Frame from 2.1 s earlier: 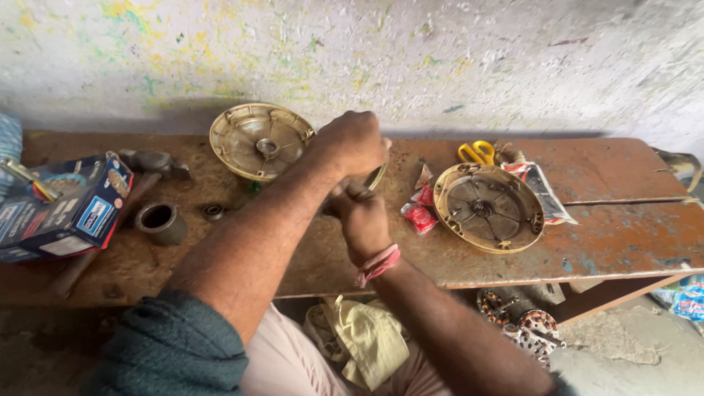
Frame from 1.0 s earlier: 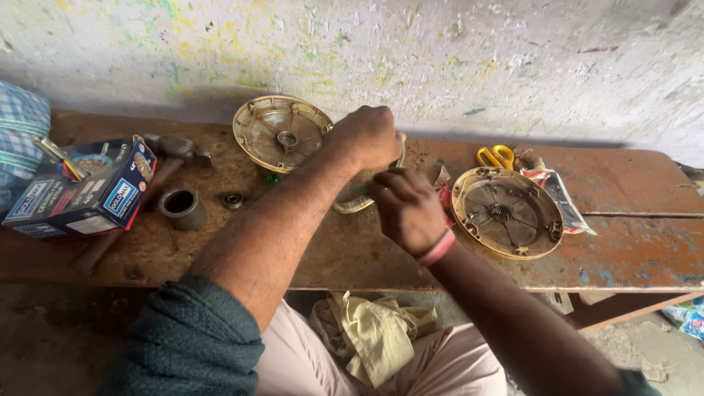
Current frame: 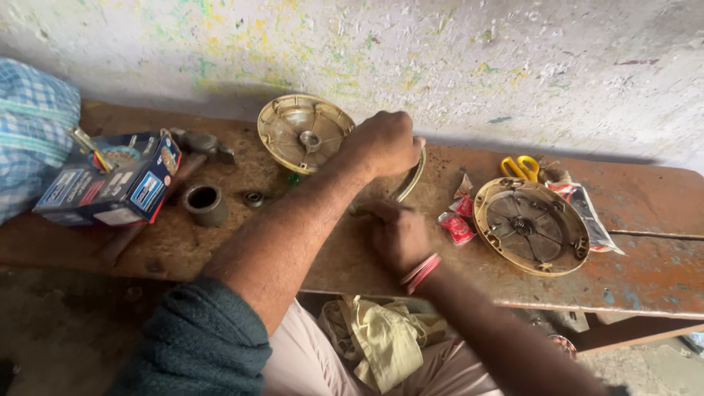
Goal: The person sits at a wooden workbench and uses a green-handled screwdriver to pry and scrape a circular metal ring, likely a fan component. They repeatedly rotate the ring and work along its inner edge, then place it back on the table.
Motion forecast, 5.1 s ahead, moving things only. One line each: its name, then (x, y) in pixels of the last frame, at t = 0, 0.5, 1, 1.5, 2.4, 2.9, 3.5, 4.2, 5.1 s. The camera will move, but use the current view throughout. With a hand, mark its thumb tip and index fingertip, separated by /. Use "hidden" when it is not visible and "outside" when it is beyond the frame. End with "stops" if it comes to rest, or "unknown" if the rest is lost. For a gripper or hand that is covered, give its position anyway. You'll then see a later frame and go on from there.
green-backed sandpaper piece: (377, 208) hidden hidden hidden (372, 225) (371, 221) (372, 218) hidden (374, 219)
right hand: (366, 217)/(363, 205) (393, 212)/(386, 199) (398, 208)/(393, 188) (399, 207)/(396, 192) (363, 204)/(364, 211) (368, 204)/(370, 214) (365, 207)/(361, 207) (385, 202)/(387, 200) (372, 205)/(372, 205)

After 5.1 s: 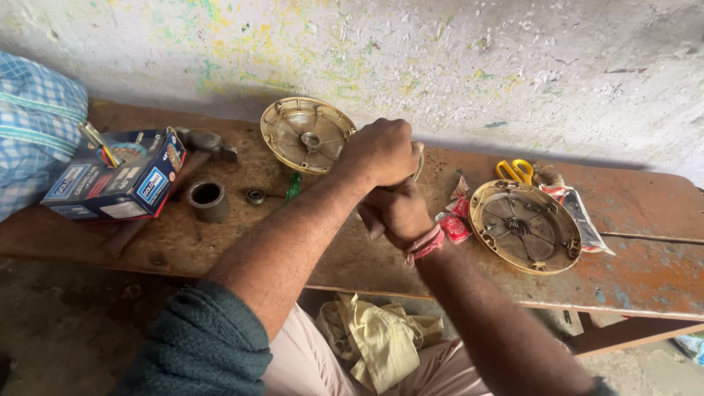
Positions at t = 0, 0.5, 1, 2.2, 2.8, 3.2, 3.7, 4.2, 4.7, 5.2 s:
green-backed sandpaper piece: (371, 220) hidden hidden hidden (417, 181) (419, 175) (421, 167) (423, 160) (422, 162) hidden
left hand: (421, 149)/(400, 148) (421, 152)/(402, 150) (420, 146)/(400, 147) (418, 140)/(402, 163) (432, 155)/(406, 102) (445, 146)/(425, 144) (440, 140)/(424, 139) (424, 139)/(415, 139) (427, 142)/(418, 143) (422, 136)/(418, 135)
right hand: (369, 207)/(369, 206) (365, 210)/(358, 203) (379, 212)/(373, 199) (404, 194)/(404, 186) (410, 199)/(404, 186) (410, 202)/(404, 185) (394, 211)/(383, 197) (412, 198)/(407, 191) (411, 197)/(405, 190) (403, 203)/(390, 188)

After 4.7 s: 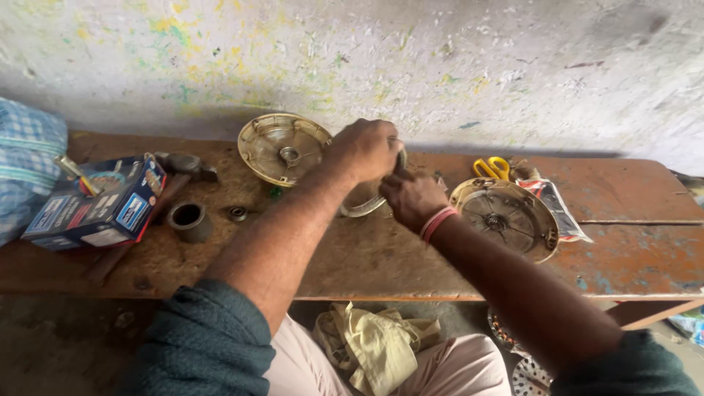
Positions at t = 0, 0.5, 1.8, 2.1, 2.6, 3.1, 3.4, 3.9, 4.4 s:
circular metal ring: (371, 178) (372, 175) (372, 173) (375, 170) (371, 176) (373, 175) (370, 173) (368, 179) (406, 195)
green-backed sandpaper piece: (399, 164) hidden (400, 163) hidden hidden hidden hidden hidden (430, 203)
left hand: (401, 144)/(394, 145) (396, 139)/(393, 137) (398, 141)/(390, 144) (397, 139)/(392, 139) (395, 140)/(390, 136) (393, 139)/(389, 132) (392, 138)/(387, 131) (398, 148)/(387, 134) (407, 209)/(407, 187)
right hand: (391, 198)/(385, 192) (385, 205)/(372, 191) (398, 196)/(391, 185) (355, 209)/(351, 205) (353, 208)/(348, 206) (361, 211)/(353, 202) (394, 203)/(375, 186) (385, 206)/(378, 191) (433, 210)/(431, 197)

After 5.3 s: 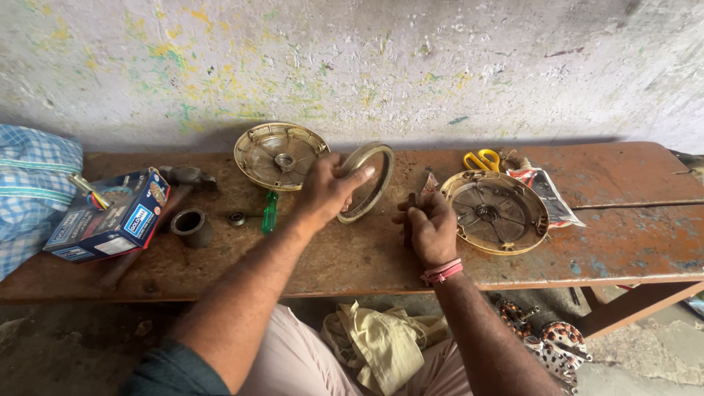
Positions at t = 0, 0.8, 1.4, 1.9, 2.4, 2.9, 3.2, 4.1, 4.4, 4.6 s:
green-backed sandpaper piece: (411, 209) (393, 165) hidden hidden (394, 163) (393, 166) hidden hidden hidden hidden
left hand: (368, 172)/(358, 174) (391, 149)/(375, 149) (393, 152)/(377, 149) (389, 148)/(375, 145) (389, 150)/(373, 148) (390, 150)/(375, 147) (389, 149)/(373, 151) (377, 147)/(365, 146) (385, 148)/(372, 147) (388, 150)/(373, 149)
right hand: (414, 209)/(414, 204) (385, 194)/(389, 188) (346, 206)/(343, 210) (368, 210)/(362, 203) (387, 195)/(385, 181) (388, 198)/(387, 186) (353, 210)/(349, 204) (386, 205)/(382, 195) (348, 219)/(345, 212) (362, 218)/(354, 206)

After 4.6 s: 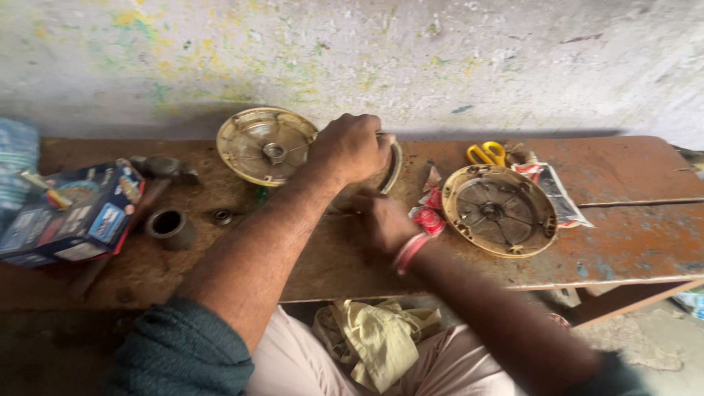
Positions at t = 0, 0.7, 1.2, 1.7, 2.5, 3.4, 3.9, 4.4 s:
circular metal ring: (365, 176) (358, 179) (362, 180) (362, 173) (348, 207) (340, 217) stops
green-handled screwdriver: (263, 195) (263, 195) (263, 195) (263, 195) (263, 195) (249, 202) (213, 237) (428, 158)
green-backed sandpaper piece: hidden (393, 160) (393, 188) (392, 221) (398, 224) stops
left hand: (389, 139)/(372, 137) (392, 140)/(374, 137) (387, 153)/(365, 153) (372, 184)/(361, 178) (327, 174)/(324, 185) (261, 226)/(240, 202) (229, 224)/(217, 219) (350, 256)/(339, 210)
right hand: (357, 214)/(349, 200) (387, 186)/(382, 168) (390, 198)/(385, 191) (398, 221)/(408, 198) (403, 218)/(415, 198) (403, 219)/(414, 201) (399, 216)/(409, 197) (394, 171)/(387, 174)

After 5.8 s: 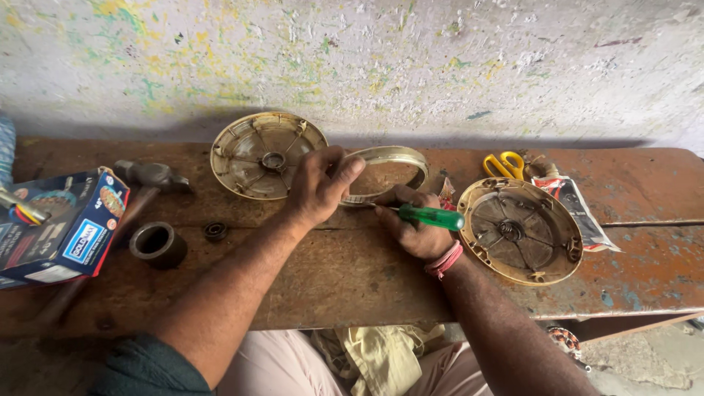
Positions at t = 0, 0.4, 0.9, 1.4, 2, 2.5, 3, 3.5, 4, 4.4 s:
circular metal ring: (380, 176) (358, 160) (376, 169) stops
green-handled screwdriver: (416, 213) (416, 216) (409, 231) (405, 233) (412, 234) (408, 230) (411, 230) (409, 235) stops
left hand: (357, 167)/(345, 182) (349, 158)/(349, 172) (349, 171)/(352, 201) (355, 171)/(354, 201) stops

